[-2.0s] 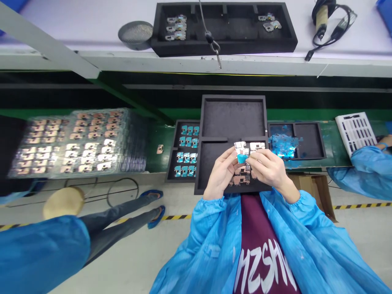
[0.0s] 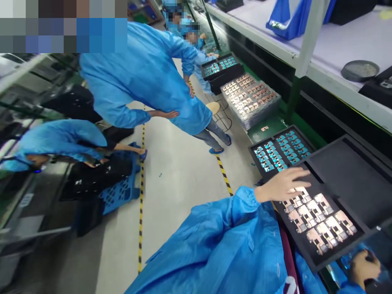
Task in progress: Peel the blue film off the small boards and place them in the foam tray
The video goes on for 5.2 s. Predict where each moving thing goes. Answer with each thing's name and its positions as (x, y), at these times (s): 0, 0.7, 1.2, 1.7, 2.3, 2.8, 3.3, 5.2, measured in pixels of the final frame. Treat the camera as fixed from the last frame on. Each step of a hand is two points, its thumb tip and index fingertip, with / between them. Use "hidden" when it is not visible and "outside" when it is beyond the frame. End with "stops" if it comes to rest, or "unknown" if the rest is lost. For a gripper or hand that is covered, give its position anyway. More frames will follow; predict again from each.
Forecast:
small copper-colored board: hidden hidden (266, 144) (347, 209) (364, 236) (365, 235) (359, 230) hidden
left hand: (299, 190)/(306, 184) (260, 154)/(259, 152) (269, 150)/(268, 145) (361, 214)/(353, 211) (373, 241)/(369, 239) (377, 242)/(373, 238) (371, 232)/(363, 226) (259, 155)/(259, 152)

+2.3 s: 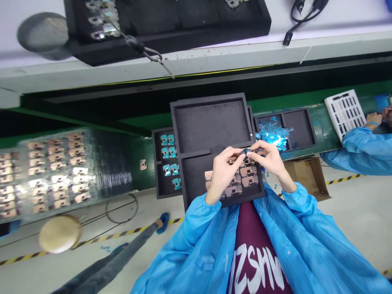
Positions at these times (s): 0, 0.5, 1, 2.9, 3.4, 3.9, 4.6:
small copper-colored board: (246, 154) (244, 154) (242, 153) hidden hidden (207, 164) (207, 164)
small copper-colored board: hidden hidden hidden hidden hidden (150, 179) (226, 154)
left hand: (246, 155)/(247, 153) (245, 155)/(246, 151) (239, 154)/(241, 148) (169, 184)/(165, 181) (160, 186)/(158, 183) (147, 183)/(138, 177) (225, 159)/(224, 159)
right hand: (245, 153)/(248, 154) (249, 151)/(243, 149) (250, 163)/(241, 162) unknown

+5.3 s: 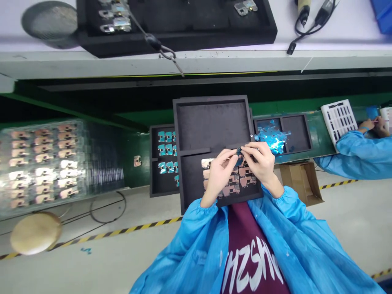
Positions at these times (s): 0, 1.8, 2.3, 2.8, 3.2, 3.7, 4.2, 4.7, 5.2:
small copper-colored board: (239, 155) (192, 165) stops
small copper-colored board: hidden hidden hidden (154, 180) (238, 152) (249, 157) (253, 159) (217, 154) (183, 182)
left hand: (240, 155)/(242, 154) (142, 170)/(145, 171) unknown
right hand: (244, 151)/(239, 151) (273, 138)/(274, 137) (272, 139)/(271, 138) (270, 134)/(270, 133) (273, 140)/(272, 133) (256, 155)/(252, 155) (259, 161)/(252, 161) (274, 145)/(273, 145) (277, 141)/(278, 141)

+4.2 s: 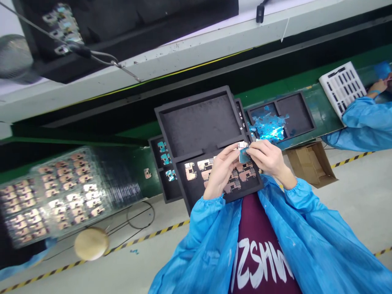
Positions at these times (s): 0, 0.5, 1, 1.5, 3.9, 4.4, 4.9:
small copper-colored board: (243, 152) (204, 155) (183, 187) (195, 184) hidden hidden hidden
small copper-colored board: hidden hidden hidden hidden (116, 199) (187, 173) (199, 168)
left hand: (241, 150)/(242, 145) (203, 153)/(199, 152) (179, 188)/(176, 187) (189, 189)/(193, 187) (114, 211)/(120, 189) (184, 176)/(189, 172) (198, 174)/(198, 162)
right hand: (250, 153)/(244, 155) (272, 132)/(271, 132) (274, 127)/(275, 126) (268, 134)/(272, 135) unknown

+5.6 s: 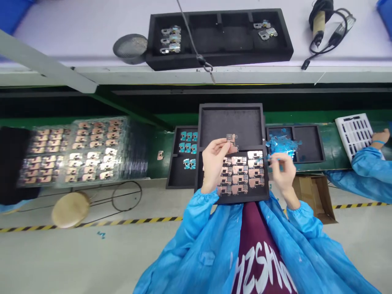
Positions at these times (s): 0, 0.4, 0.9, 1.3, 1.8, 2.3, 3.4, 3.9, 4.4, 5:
small copper-colored board: (232, 143) (253, 136) (254, 141) stops
small copper-colored board: hidden hidden hidden hidden (175, 160) (233, 152) (243, 153) (235, 141) (254, 132) (254, 133)
left hand: (234, 143)/(230, 141) (252, 134)/(255, 135) (215, 134)/(217, 130) unknown

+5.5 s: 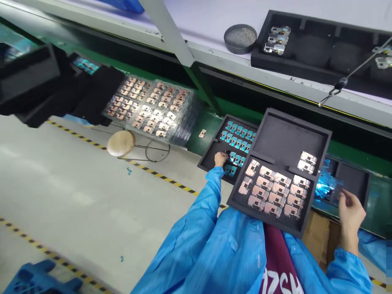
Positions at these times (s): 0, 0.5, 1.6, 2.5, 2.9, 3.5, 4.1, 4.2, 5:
small copper-colored board: hidden (268, 173) (298, 189) (292, 155) (309, 145) (309, 149) stops
right hand: (342, 194)/(342, 191) (278, 189)/(278, 182) (304, 187)/(300, 180) (343, 197)/(342, 197) (323, 188)/(322, 188) (328, 185)/(327, 182) (308, 162)/(304, 156) (308, 161)/(305, 155) (309, 158)/(303, 154)

